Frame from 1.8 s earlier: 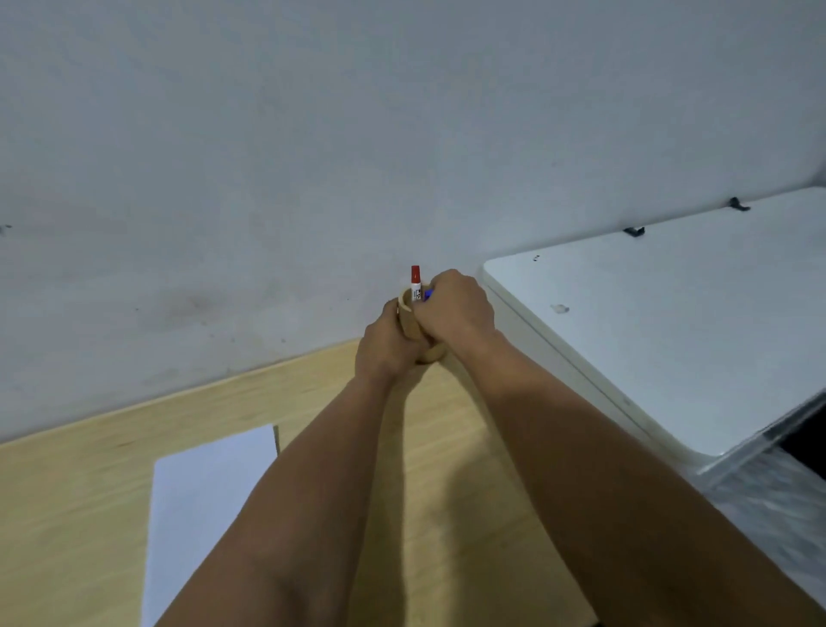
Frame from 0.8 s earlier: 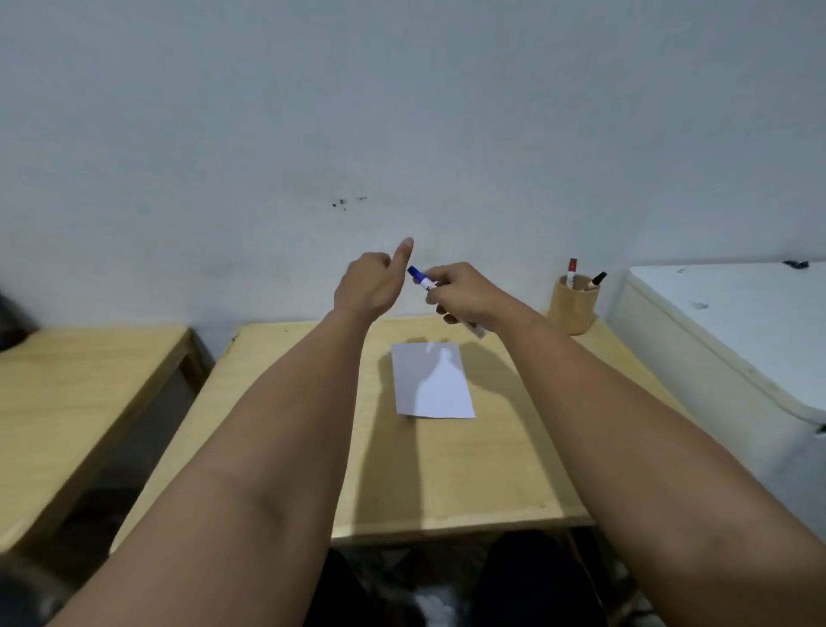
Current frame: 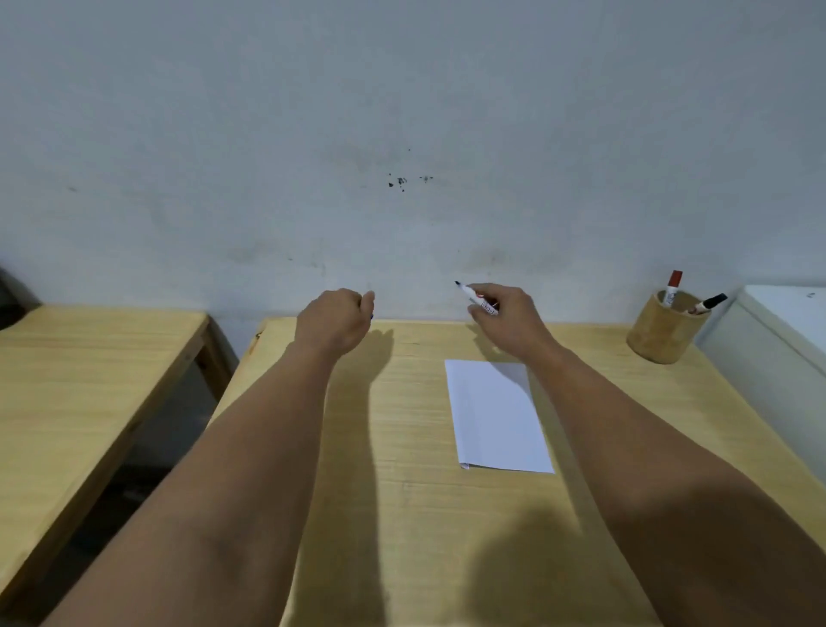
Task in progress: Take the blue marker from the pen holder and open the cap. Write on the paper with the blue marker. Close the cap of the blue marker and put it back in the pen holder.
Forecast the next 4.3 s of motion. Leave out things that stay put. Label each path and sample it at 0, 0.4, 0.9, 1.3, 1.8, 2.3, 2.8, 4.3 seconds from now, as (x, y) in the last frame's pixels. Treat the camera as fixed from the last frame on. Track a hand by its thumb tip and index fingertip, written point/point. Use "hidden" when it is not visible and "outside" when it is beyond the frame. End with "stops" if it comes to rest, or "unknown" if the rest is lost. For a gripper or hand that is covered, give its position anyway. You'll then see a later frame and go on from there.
blue marker: (478, 299) (496, 286) (519, 326) (489, 344) (490, 354) (482, 353) (488, 351) (489, 312)
blue marker cap: hidden hidden (387, 358) (387, 358) (387, 358) (387, 358) (387, 358) (467, 286)
left hand: (364, 291)/(352, 326) (403, 349)/(376, 348) (470, 428)/(458, 384) (472, 444)/(454, 385) (476, 446)/(440, 374) (478, 461)/(440, 377) (481, 464)/(444, 378) (469, 280)/(473, 282)
right hand: (478, 311)/(466, 296) (502, 279)/(487, 265) (497, 311)/(486, 324) (473, 333)/(460, 336) (459, 342)/(464, 365) (458, 354)/(465, 375) (460, 349)/(465, 368) (502, 330)/(495, 312)

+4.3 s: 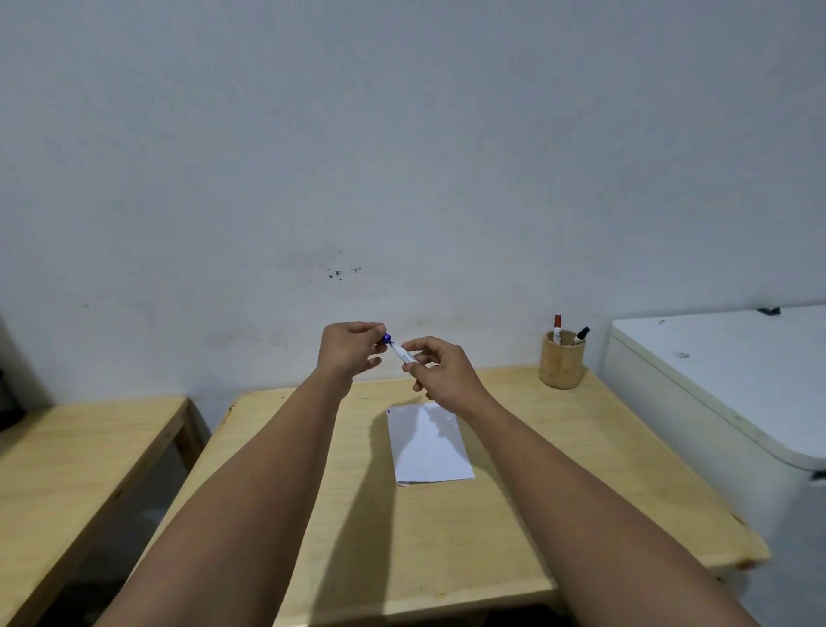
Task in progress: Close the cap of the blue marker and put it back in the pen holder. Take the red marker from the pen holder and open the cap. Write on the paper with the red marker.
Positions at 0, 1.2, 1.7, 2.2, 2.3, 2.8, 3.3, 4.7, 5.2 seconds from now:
blue marker: (405, 357) (566, 335) (553, 335) stops
blue marker cap: (386, 339) hidden (551, 323) stops
red marker: (556, 334) (556, 334) (564, 291) (500, 335) (472, 349) (415, 361) (418, 341) (418, 399) (419, 390)
red marker cap: (558, 321) hidden (569, 262) (470, 310) hidden hidden hidden (345, 410) (359, 396)
left hand: (381, 332)/(385, 333) (577, 363)/(550, 341) (571, 350)/(540, 330) (468, 282)/(472, 322) (442, 296)/(444, 335) (337, 357)/(327, 384) (362, 403)/(334, 402) (412, 470)/(381, 417) (372, 414)/(352, 388)
right hand: (410, 366)/(402, 353) (558, 311)/(565, 308) (564, 268)/(570, 276) (484, 323)/(478, 327) (452, 330)/(444, 340) (418, 352)/(405, 349) (408, 344)/(410, 350) (397, 401)/(403, 416) (388, 384)/(401, 402)

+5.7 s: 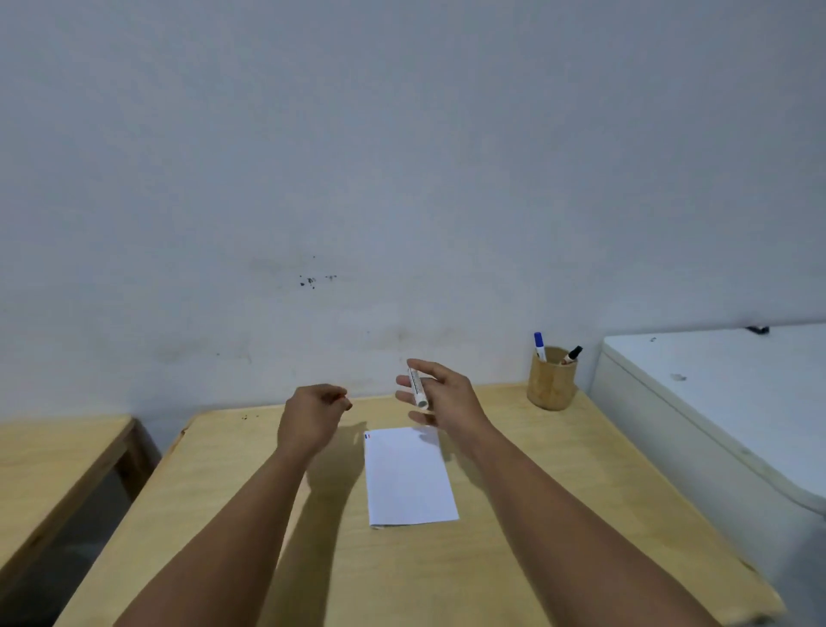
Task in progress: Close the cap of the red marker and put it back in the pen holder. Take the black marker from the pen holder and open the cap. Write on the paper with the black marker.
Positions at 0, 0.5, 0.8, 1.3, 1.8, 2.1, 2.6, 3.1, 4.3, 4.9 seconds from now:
red marker: (418, 389) (432, 365) (454, 366) (566, 309) (557, 342) (565, 358) stops
red marker cap: (347, 405) (410, 345) (440, 351) (563, 281) (556, 332) (569, 352) stops
black marker: (568, 359) (568, 359) (568, 359) hidden hidden hidden (554, 302) (438, 373) (413, 364) (416, 390)
black marker cap: (574, 352) (574, 352) (574, 352) hidden hidden hidden (568, 278) (414, 327) hidden (317, 441)
left hand: (344, 404)/(348, 399) (399, 339)/(407, 336) (430, 344)/(437, 340) (520, 351)/(506, 329) (564, 386)/(546, 360) (562, 387)/(541, 362) (516, 347)/(493, 334) (375, 327)/(372, 340) (330, 433)/(315, 438) (397, 473)/(364, 424)
right hand: (420, 388)/(405, 367) (432, 372)/(431, 364) (450, 369)/(448, 362) (556, 299)/(559, 292) (552, 334)/(557, 332) (562, 347)/(571, 358) (554, 288)/(565, 302) (413, 336)/(404, 345) (410, 365)/(400, 349) (394, 380)/(389, 397)

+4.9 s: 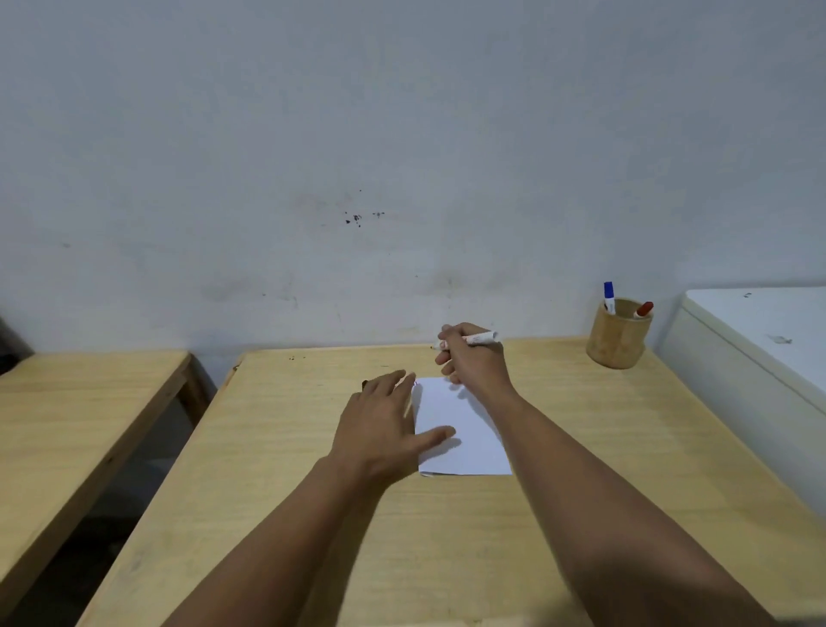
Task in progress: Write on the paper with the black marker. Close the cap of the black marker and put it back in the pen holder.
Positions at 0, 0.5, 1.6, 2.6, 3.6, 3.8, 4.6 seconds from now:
black marker: (469, 340) (454, 368) (450, 368) (488, 347) (552, 346) (599, 320) (639, 302)
black marker cap: (364, 385) (364, 385) (364, 385) (405, 335) (554, 330) (600, 297) (654, 291)
left hand: (447, 425)/(412, 373) (440, 459)/(404, 394) (436, 463)/(399, 399) (405, 327)/(406, 320) (539, 322)/(539, 317) (587, 301)/(589, 286) (638, 343)/(606, 291)
right hand: (445, 328)/(439, 346) (429, 360)/(431, 379) (426, 375)/(431, 391) (480, 330)/(473, 323) (551, 355)/(548, 341) (596, 329)/(597, 314) (627, 295)/(632, 281)

